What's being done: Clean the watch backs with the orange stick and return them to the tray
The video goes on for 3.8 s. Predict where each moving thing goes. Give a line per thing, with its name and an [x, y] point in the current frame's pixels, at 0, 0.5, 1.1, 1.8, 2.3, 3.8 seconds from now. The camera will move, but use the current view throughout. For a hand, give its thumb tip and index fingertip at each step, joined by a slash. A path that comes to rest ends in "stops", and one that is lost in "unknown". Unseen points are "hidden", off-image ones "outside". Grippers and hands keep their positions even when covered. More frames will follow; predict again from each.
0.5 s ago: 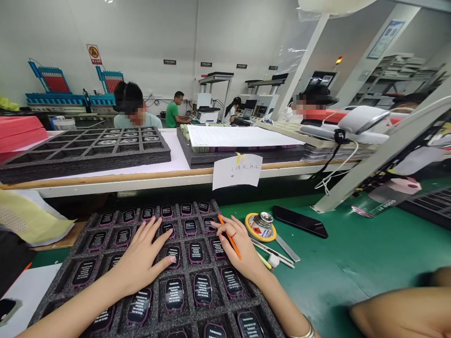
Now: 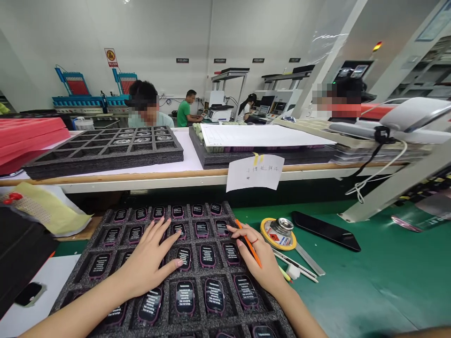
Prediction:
orange stick: [249, 244] [254, 250] [235, 279] [260, 275] [282, 334] outside
left hand: [178, 259]/[181, 232] [174, 267]/[179, 237] [173, 295]/[185, 259] [168, 275]/[180, 248] outside/[186, 306] outside
right hand: [238, 239]/[234, 240] [242, 245]/[239, 245] [224, 272]/[226, 285] [247, 264]/[245, 277] [258, 321]/[258, 329] outside

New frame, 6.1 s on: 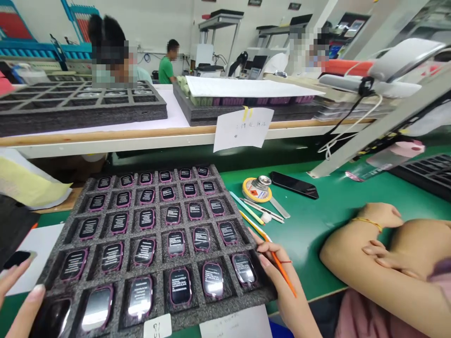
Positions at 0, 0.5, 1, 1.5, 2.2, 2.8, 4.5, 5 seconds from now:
orange stick: [280, 268] [272, 247] [174, 323] [174, 322] [166, 297] [175, 297] hidden hidden
right hand: [261, 255]/[259, 255] [249, 239]/[253, 238] [160, 329]/outside [164, 317]/outside [151, 295]/[149, 294] [158, 298]/[162, 315] unknown

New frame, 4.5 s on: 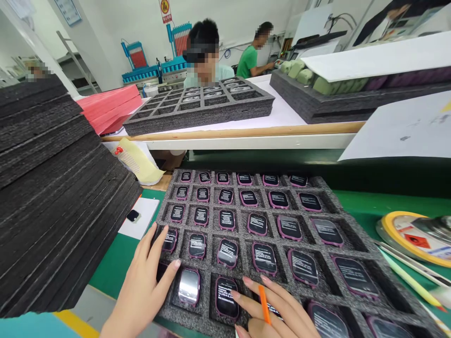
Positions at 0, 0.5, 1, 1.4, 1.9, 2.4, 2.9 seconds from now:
orange stick: hidden hidden [270, 293] [250, 258] [256, 248] [236, 216] [242, 216]
left hand: [171, 255]/[167, 226] [182, 238]/[175, 213] [191, 241]/[189, 213] [196, 241]/[197, 213] [193, 231]/[193, 206] [204, 214]/[202, 193] [199, 209]/[198, 190]

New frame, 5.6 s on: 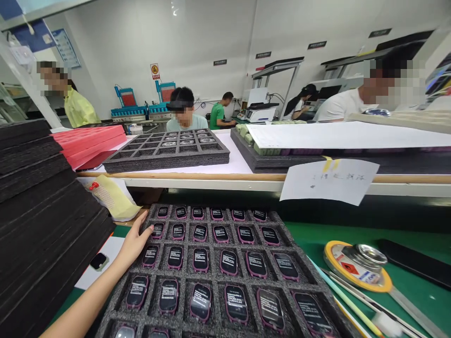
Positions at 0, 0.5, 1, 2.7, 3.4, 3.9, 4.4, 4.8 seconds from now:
orange stick: hidden hidden outside [319, 269] hidden hidden hidden [330, 247]
black foam tray of watches: [214, 277] [215, 277] [218, 272] [211, 258] [210, 259] [211, 264] [208, 275] [209, 278]
left hand: [151, 224]/[148, 210] [150, 222]/[149, 211] [149, 221]/[148, 211] [140, 225]/[147, 217] [143, 229]/[145, 217] [142, 232]/[147, 221] [135, 241]/[141, 230] [138, 242]/[145, 233]

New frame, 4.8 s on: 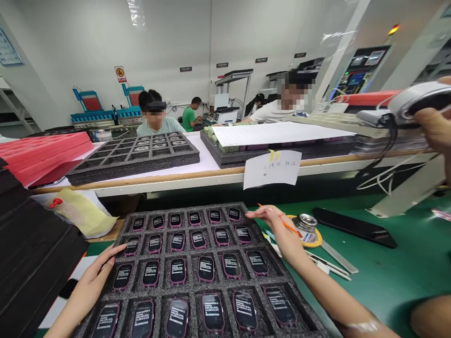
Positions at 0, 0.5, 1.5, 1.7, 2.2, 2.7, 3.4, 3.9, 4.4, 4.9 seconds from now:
orange stick: [280, 221] [259, 208] [247, 201] [244, 205] [241, 205] [254, 199] [255, 199] [251, 199] stops
left hand: [117, 256]/[125, 245] [157, 242]/[167, 237] [220, 220]/[225, 212] [234, 219]/[238, 213] [237, 216]/[240, 212] [237, 211]/[236, 207] [234, 218]/[239, 214] [234, 219]/[233, 206] [234, 219]/[234, 205] [228, 220]/[221, 218]
right hand: [266, 205]/[256, 213] [239, 193]/[237, 205] [241, 195]/[234, 200] [240, 198]/[241, 189] [243, 194]/[235, 193] [242, 186]/[234, 187] [240, 193]/[238, 204] [237, 195]/[237, 206] stops

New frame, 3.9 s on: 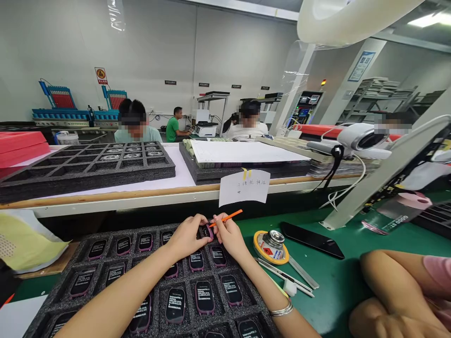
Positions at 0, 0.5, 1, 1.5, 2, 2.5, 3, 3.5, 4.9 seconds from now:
orange stick: [226, 218] [224, 218] [226, 220] [198, 217] [204, 216] [201, 216] [204, 214] [186, 219] [184, 228]
left hand: [209, 239]/[209, 225] [209, 240]/[209, 224] [203, 241]/[196, 239] [193, 246]/[189, 237] [193, 246]/[188, 227] [191, 245]/[188, 225] [175, 242]/[173, 241] [171, 246]/[173, 241] [167, 247]/[166, 230]
right hand: [212, 213]/[212, 224] [211, 214]/[213, 226] [211, 215]/[213, 227] [189, 215]/[190, 223] [190, 216]/[192, 222] [188, 218]/[188, 221] [190, 215]/[188, 217] [173, 215]/[171, 220] [170, 227]/[175, 232]

